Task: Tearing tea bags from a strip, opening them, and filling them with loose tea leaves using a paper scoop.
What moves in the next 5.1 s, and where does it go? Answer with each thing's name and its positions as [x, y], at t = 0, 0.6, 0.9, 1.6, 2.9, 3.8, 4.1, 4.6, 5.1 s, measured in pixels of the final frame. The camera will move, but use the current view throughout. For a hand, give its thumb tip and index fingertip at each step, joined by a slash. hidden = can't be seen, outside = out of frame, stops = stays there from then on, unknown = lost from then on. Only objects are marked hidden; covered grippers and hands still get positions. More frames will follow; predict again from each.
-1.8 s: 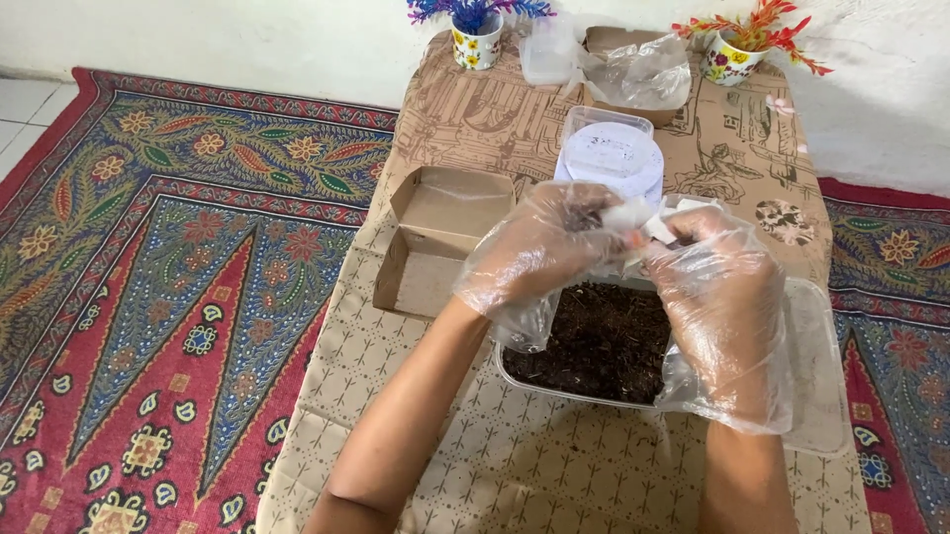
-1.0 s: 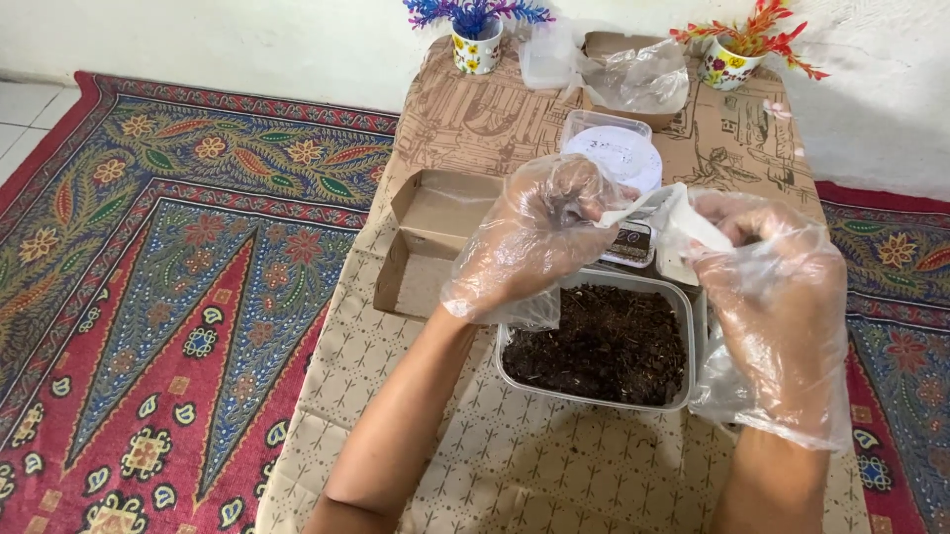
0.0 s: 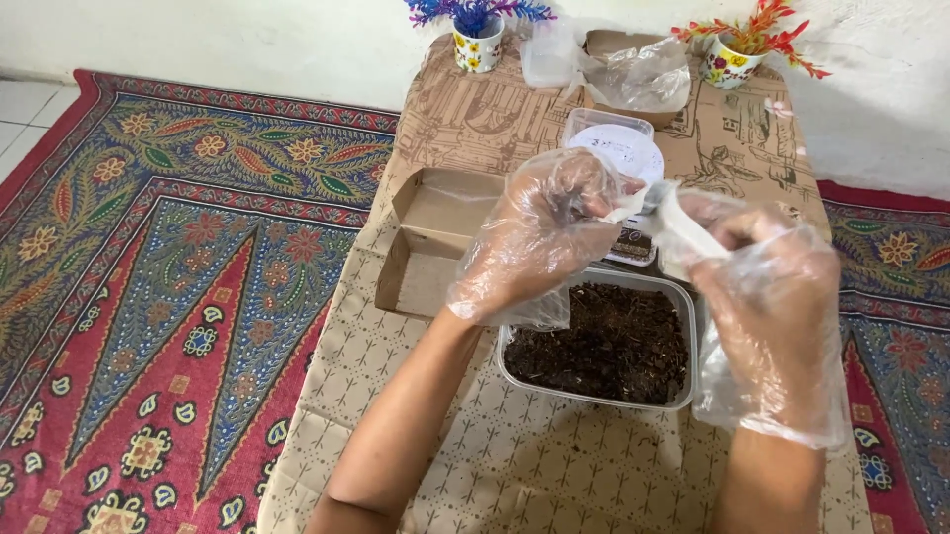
small white tea bag with tea leaves: [671, 218] [674, 219] [662, 210] [674, 195] [694, 214] [676, 214] [653, 224] [650, 224] [614, 201]
left hand: [628, 219]/[605, 218] [633, 219]/[613, 217] [644, 210]/[637, 219] [644, 231]/[660, 180] [651, 261]/[619, 244] [646, 249]/[642, 238] [654, 244]/[652, 238] [651, 230]/[642, 247] [621, 213]/[610, 224]
right hand: [692, 257]/[703, 242] [684, 241]/[688, 233] [646, 225]/[666, 207] [669, 228]/[681, 211] [655, 244]/[676, 214] [656, 240]/[663, 214] [645, 261]/[652, 236] [620, 277]/[625, 244] [621, 300]/[611, 286]

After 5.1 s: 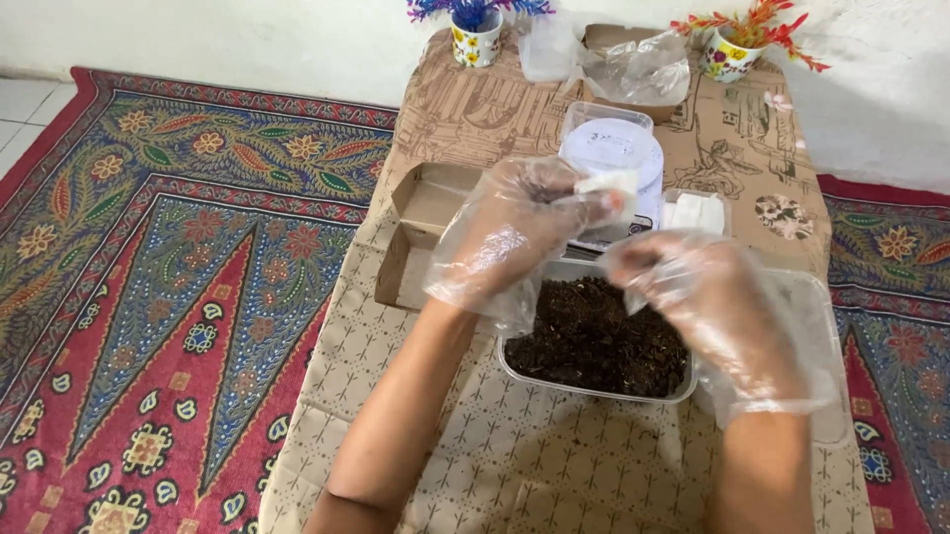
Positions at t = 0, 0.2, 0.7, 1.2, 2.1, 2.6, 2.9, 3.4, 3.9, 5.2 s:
small white tea bag with tea leaves: [610, 193] [632, 228] [636, 235] [618, 110] [630, 156] [618, 139] [613, 132] stops
left hand: [617, 206]/[607, 218] [634, 242]/[628, 242] [652, 262]/[632, 275] [581, 217]/[578, 231] [564, 175]/[555, 199] [558, 175]/[552, 200] [561, 206]/[561, 214] [557, 228]/[553, 243] [556, 234]/[557, 247] [520, 214]/[546, 216]
right hand: [618, 294]/[608, 281] [652, 262]/[658, 213] [636, 246]/[643, 226] [679, 90]/[677, 71] [734, 89]/[734, 96] [715, 87]/[704, 99] [674, 90]/[667, 109] [630, 88]/[651, 126] [623, 97]/[643, 128] [649, 315]/[618, 291]

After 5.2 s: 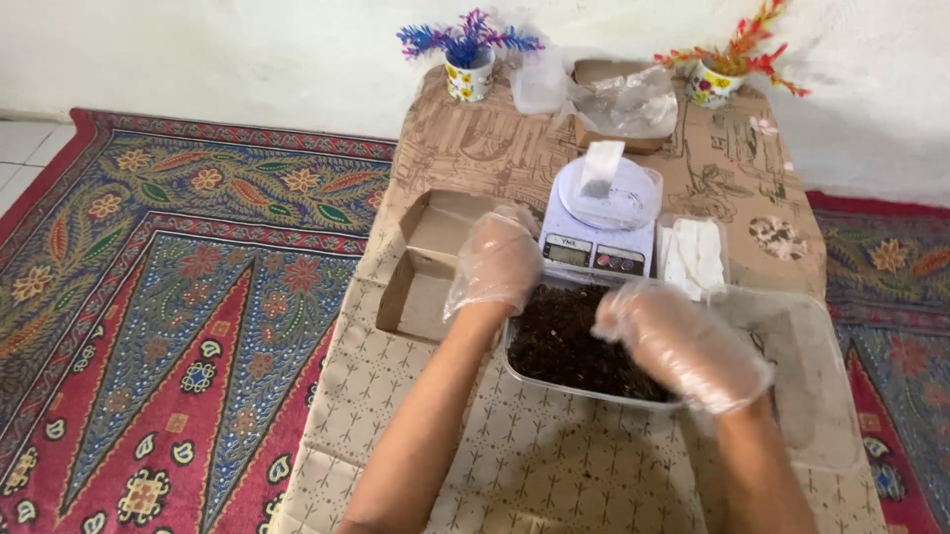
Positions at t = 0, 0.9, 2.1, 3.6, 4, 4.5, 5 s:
empty white tea bag: [693, 255] [693, 255] [706, 225] [607, 232] [632, 261] [625, 263] [641, 257]
left hand: [511, 245]/[537, 247] [592, 237]/[596, 258] [645, 250]/[637, 220] [595, 196]/[597, 196] [600, 212]/[597, 213] [609, 223]/[611, 230] [633, 261]/[629, 256]
right hand: [646, 348]/[613, 323] [723, 283]/[734, 286] [740, 251]/[728, 229] [772, 206]/[719, 178] [624, 267]/[623, 230] [611, 273]/[605, 264] [641, 254]/[659, 249]

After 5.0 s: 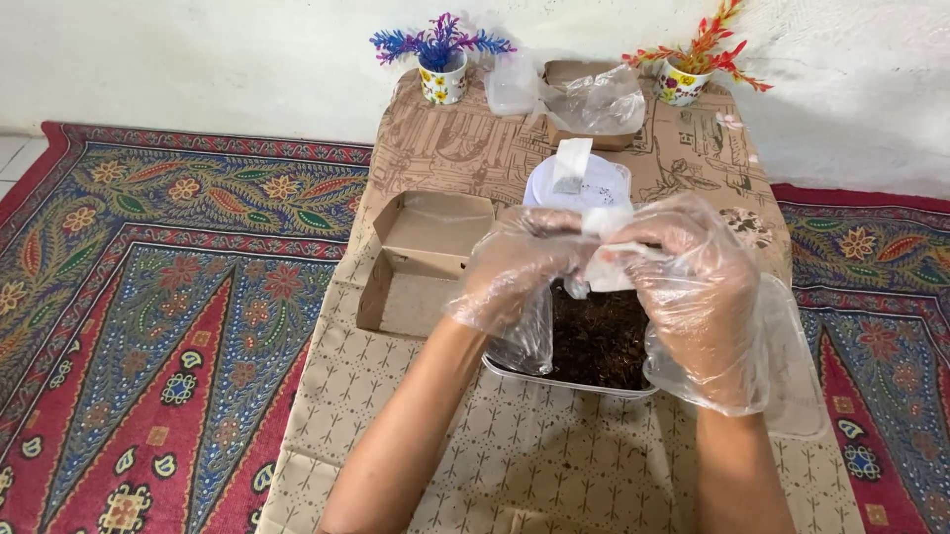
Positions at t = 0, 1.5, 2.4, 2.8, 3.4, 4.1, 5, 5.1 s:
empty white tea bag: [609, 249] [609, 215] [604, 203] [602, 203] [596, 203] [599, 224] [610, 235] [612, 225]
left hand: [598, 252]/[594, 248] [596, 216]/[590, 198] [582, 207]/[567, 180] [588, 216]/[573, 186] [588, 214]/[578, 206] [586, 221]/[579, 240] [588, 225]/[580, 228] [606, 234]/[596, 232]
right hand: [604, 244]/[619, 239] [630, 264]/[617, 243] [603, 234]/[616, 236] [598, 226]/[621, 253] [592, 249]/[612, 253] [597, 289]/[588, 258] [612, 240]/[633, 232] [612, 236]/[634, 231]

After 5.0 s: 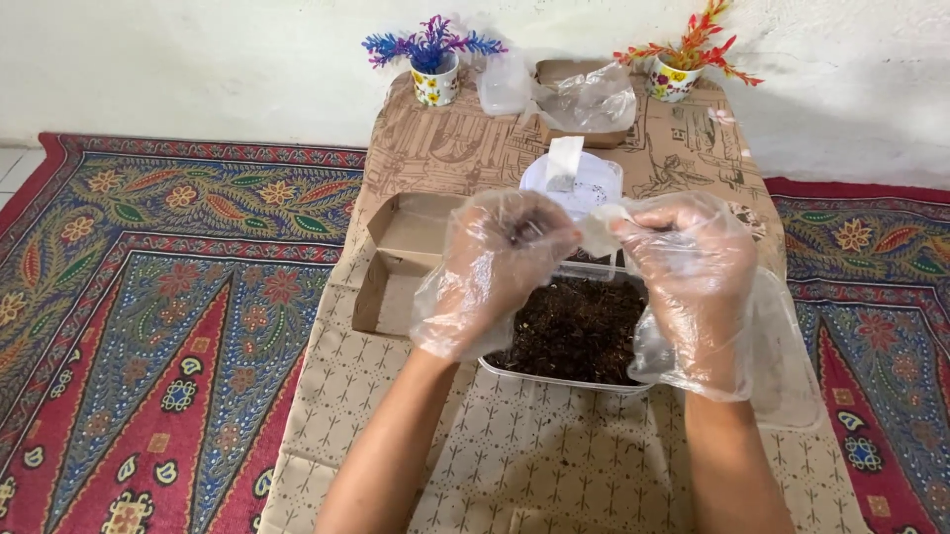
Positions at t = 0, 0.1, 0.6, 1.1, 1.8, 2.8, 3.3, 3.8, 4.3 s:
left hand: [577, 221]/[570, 224] [594, 228]/[585, 227] [589, 245]/[584, 217] [596, 236]/[590, 226] [590, 234]/[590, 237] [589, 240]/[589, 235] [599, 247]/[598, 236] [602, 249]/[596, 236] [590, 234]/[589, 243]
right hand: [602, 235]/[623, 226] [602, 231]/[623, 225] [594, 231]/[602, 206] [599, 237]/[600, 228] [625, 242]/[617, 225] [605, 248]/[611, 240] [613, 243]/[612, 232] [609, 244]/[608, 238] [615, 231]/[619, 228]

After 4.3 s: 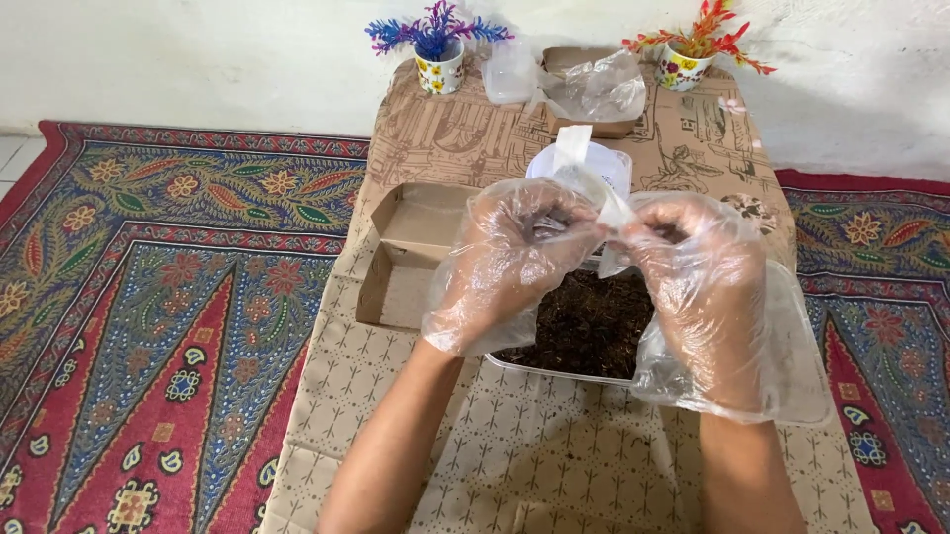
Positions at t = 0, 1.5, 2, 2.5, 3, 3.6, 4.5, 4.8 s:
empty white tea bag: [610, 212] [620, 205] [623, 204] [638, 207] [617, 210] [609, 197] [575, 160] [569, 159]
left hand: [600, 226]/[598, 235] [599, 214]/[597, 200] [603, 227]/[607, 194] [601, 223]/[614, 219] [592, 215]/[601, 202] [582, 206]/[587, 193] [542, 183]/[554, 173] [535, 186]/[545, 172]
right hand: [624, 223]/[628, 220] [607, 237]/[626, 210] [633, 224]/[648, 210] [626, 243]/[653, 198] [616, 246]/[633, 225] [646, 234]/[646, 225] [539, 301]/[526, 282] [540, 301]/[535, 290]

